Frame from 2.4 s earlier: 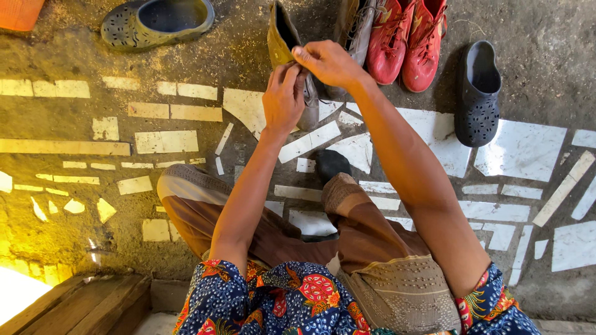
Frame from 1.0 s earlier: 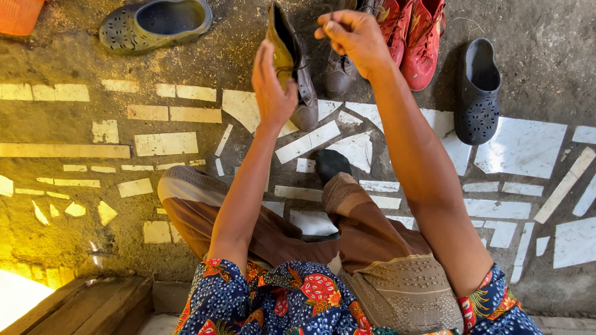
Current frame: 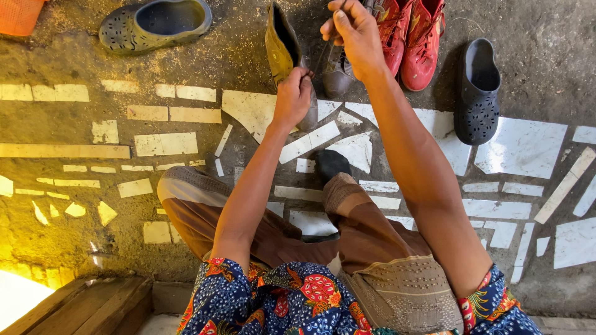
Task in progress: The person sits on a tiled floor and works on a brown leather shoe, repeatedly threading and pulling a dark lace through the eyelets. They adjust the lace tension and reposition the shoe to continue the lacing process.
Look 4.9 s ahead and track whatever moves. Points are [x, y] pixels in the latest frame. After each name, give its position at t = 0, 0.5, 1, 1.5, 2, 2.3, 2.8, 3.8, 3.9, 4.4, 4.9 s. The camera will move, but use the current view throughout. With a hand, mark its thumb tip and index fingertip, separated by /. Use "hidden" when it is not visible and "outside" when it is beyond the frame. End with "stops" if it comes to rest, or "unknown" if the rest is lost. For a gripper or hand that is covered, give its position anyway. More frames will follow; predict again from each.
dark shoelace: [315, 58] [306, 59] [321, 72] [319, 62] [300, 58] [292, 58] [295, 65] [300, 68] [301, 68] [317, 70] [318, 75]
left hand: [307, 76]/[308, 74] [299, 63]/[302, 57] [306, 73]/[306, 68] [318, 77]/[314, 67] [272, 58]/[277, 52] [252, 45]/[252, 38] [288, 47]/[289, 49] [293, 57]/[299, 51] [298, 59]/[303, 52] [318, 65]/[309, 75] [319, 69]/[308, 78]
right hand: [338, 12]/[330, 11] [315, 45]/[308, 43] [316, 45]/[309, 51] [319, 37]/[309, 39] [343, 9]/[337, 16] [331, 30]/[325, 38] [303, 78]/[298, 76] [315, 78]/[313, 79] [316, 79]/[315, 79] [324, 77]/[323, 75] [325, 89]/[327, 89]

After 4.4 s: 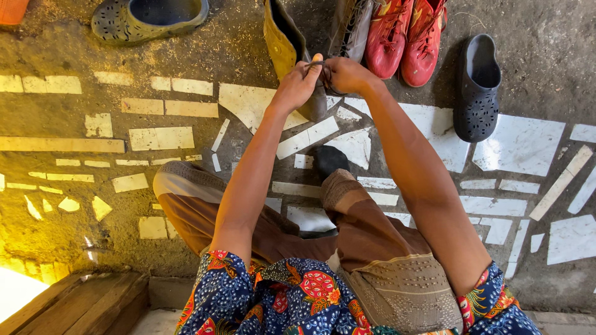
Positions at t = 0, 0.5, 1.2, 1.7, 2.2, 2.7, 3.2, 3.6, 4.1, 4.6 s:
brown leather boot: [293, 59] [295, 57] [298, 58] [297, 58] [305, 69] [305, 69] [305, 69] [305, 69] [305, 69] [294, 57]
dark shoelace: [319, 65] [319, 70] [319, 74] [319, 66] [304, 45] [334, 24] [349, 16] [344, 17] [290, 94] [325, 103]
left hand: [319, 60]/[310, 70] [320, 64]/[309, 73] [319, 71]/[307, 80] [314, 64]/[311, 66] [287, 20]/[302, 37] [321, 26]/[326, 27] [331, 27]/[340, 40] [331, 32]/[343, 27] [354, 83]/[356, 86] [308, 88]/[295, 86]
right hand: [325, 72]/[324, 71] [326, 84]/[328, 84] [334, 81]/[334, 81] [334, 58]/[333, 59] outside/[355, 7] outside/[373, 1] [380, 3]/[371, 9] [375, 4]/[365, 8] outside/[367, 5] [320, 85]/[322, 82]

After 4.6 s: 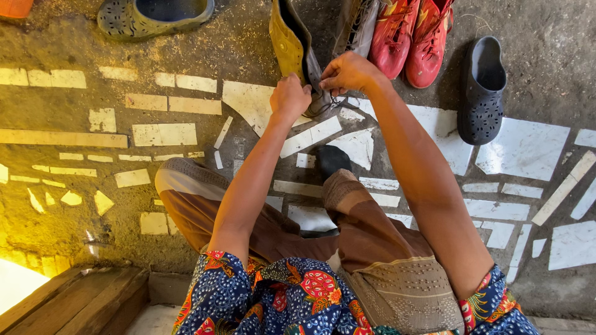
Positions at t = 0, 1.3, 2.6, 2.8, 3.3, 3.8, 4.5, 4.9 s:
left hand: [310, 88]/[297, 85] [301, 83]/[297, 75] [294, 83]/[295, 82] [298, 88]/[297, 81] [301, 88]/[300, 85] [302, 88]/[299, 86] [296, 88]/[297, 84] [297, 89]/[296, 84]
right hand: [322, 85]/[324, 82] [320, 85]/[319, 79] [314, 86]/[312, 79] [319, 82]/[312, 77] [326, 76]/[320, 70] [323, 83]/[317, 76] [314, 84]/[311, 79] [314, 85]/[311, 80]

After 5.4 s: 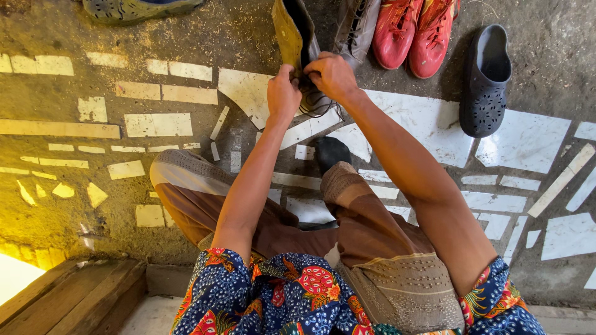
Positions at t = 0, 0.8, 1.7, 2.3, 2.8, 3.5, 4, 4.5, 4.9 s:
dark shoelace: [323, 104] [323, 104] [326, 97] [320, 111] [320, 111] [324, 116] [333, 96] [321, 62] [322, 60]
left hand: [295, 80]/[294, 71] [301, 63]/[290, 65] [304, 72]/[295, 80] [305, 108]/[294, 101] [305, 107]/[295, 101] [304, 100]/[303, 94] [305, 94]/[303, 82] [317, 97]/[313, 87] [316, 95]/[313, 92]
right hand: [314, 77]/[307, 70] [313, 77]/[312, 71] [320, 84]/[328, 79] [329, 106]/[332, 77] [329, 104]/[331, 86] [324, 94]/[326, 78] [329, 60]/[344, 56] [332, 35]/[332, 42] [339, 32]/[353, 26]

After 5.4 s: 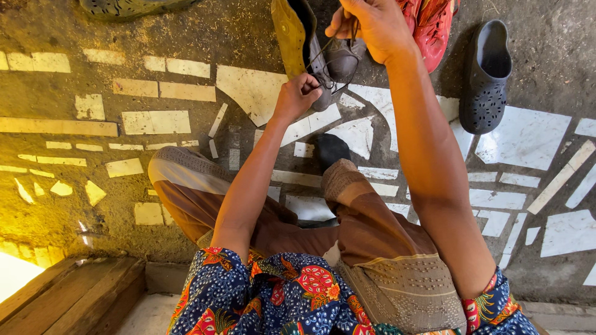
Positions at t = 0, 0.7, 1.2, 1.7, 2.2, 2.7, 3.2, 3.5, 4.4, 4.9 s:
dark shoelace: [329, 54] [334, 86] [329, 85] [327, 87] [321, 82] [322, 48] [342, 83] [341, 39] [354, 35] [339, 75]
left hand: [320, 91]/[315, 88] [322, 95]/[318, 88] [319, 92]/[317, 89] [314, 79]/[310, 85] [307, 77]/[310, 82] [304, 78]/[309, 83] [294, 71]/[297, 84] [289, 70]/[290, 84] [283, 68]/[294, 72] [283, 69]/[293, 74]
right hand: outside/[342, 11] [332, 80]/[333, 72] [337, 65]/[342, 60] [325, 78]/[320, 72] [323, 69]/[324, 62] [349, 17]/[346, 15] outside/[375, 2] [354, 28]/[359, 18] [311, 79]/[304, 72] [323, 68]/[323, 65]

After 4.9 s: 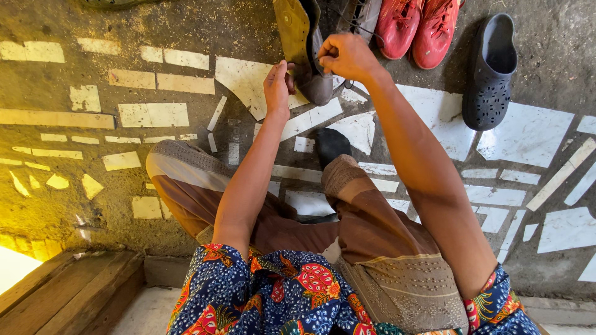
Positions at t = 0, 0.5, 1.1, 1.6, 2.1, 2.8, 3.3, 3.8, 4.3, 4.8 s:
brown leather boot: [303, 48] [301, 49] [302, 46] [303, 49] [303, 49] [303, 44] [305, 35] [300, 43] stops
dark shoelace: [341, 70] [321, 68] [303, 94] [300, 80] [305, 76] [312, 107] [302, 110] [292, 110] [291, 107] [289, 113]
left hand: [283, 62]/[293, 68] [297, 71]/[306, 69] [302, 67]/[306, 76] [299, 63]/[309, 80] [299, 65]/[300, 77] [301, 70]/[304, 53] [302, 70]/[313, 47] [297, 76]/[303, 71] [300, 77]/[305, 74] [305, 77]/[306, 71]
right hand: [324, 62]/[324, 59] [316, 53]/[324, 54] [305, 92]/[308, 94] [309, 55]/[307, 49] [311, 46]/[312, 55] [311, 71]/[312, 65] [316, 68]/[317, 63] [308, 84]/[313, 77] [309, 85]/[310, 79] [321, 72]/[325, 68]

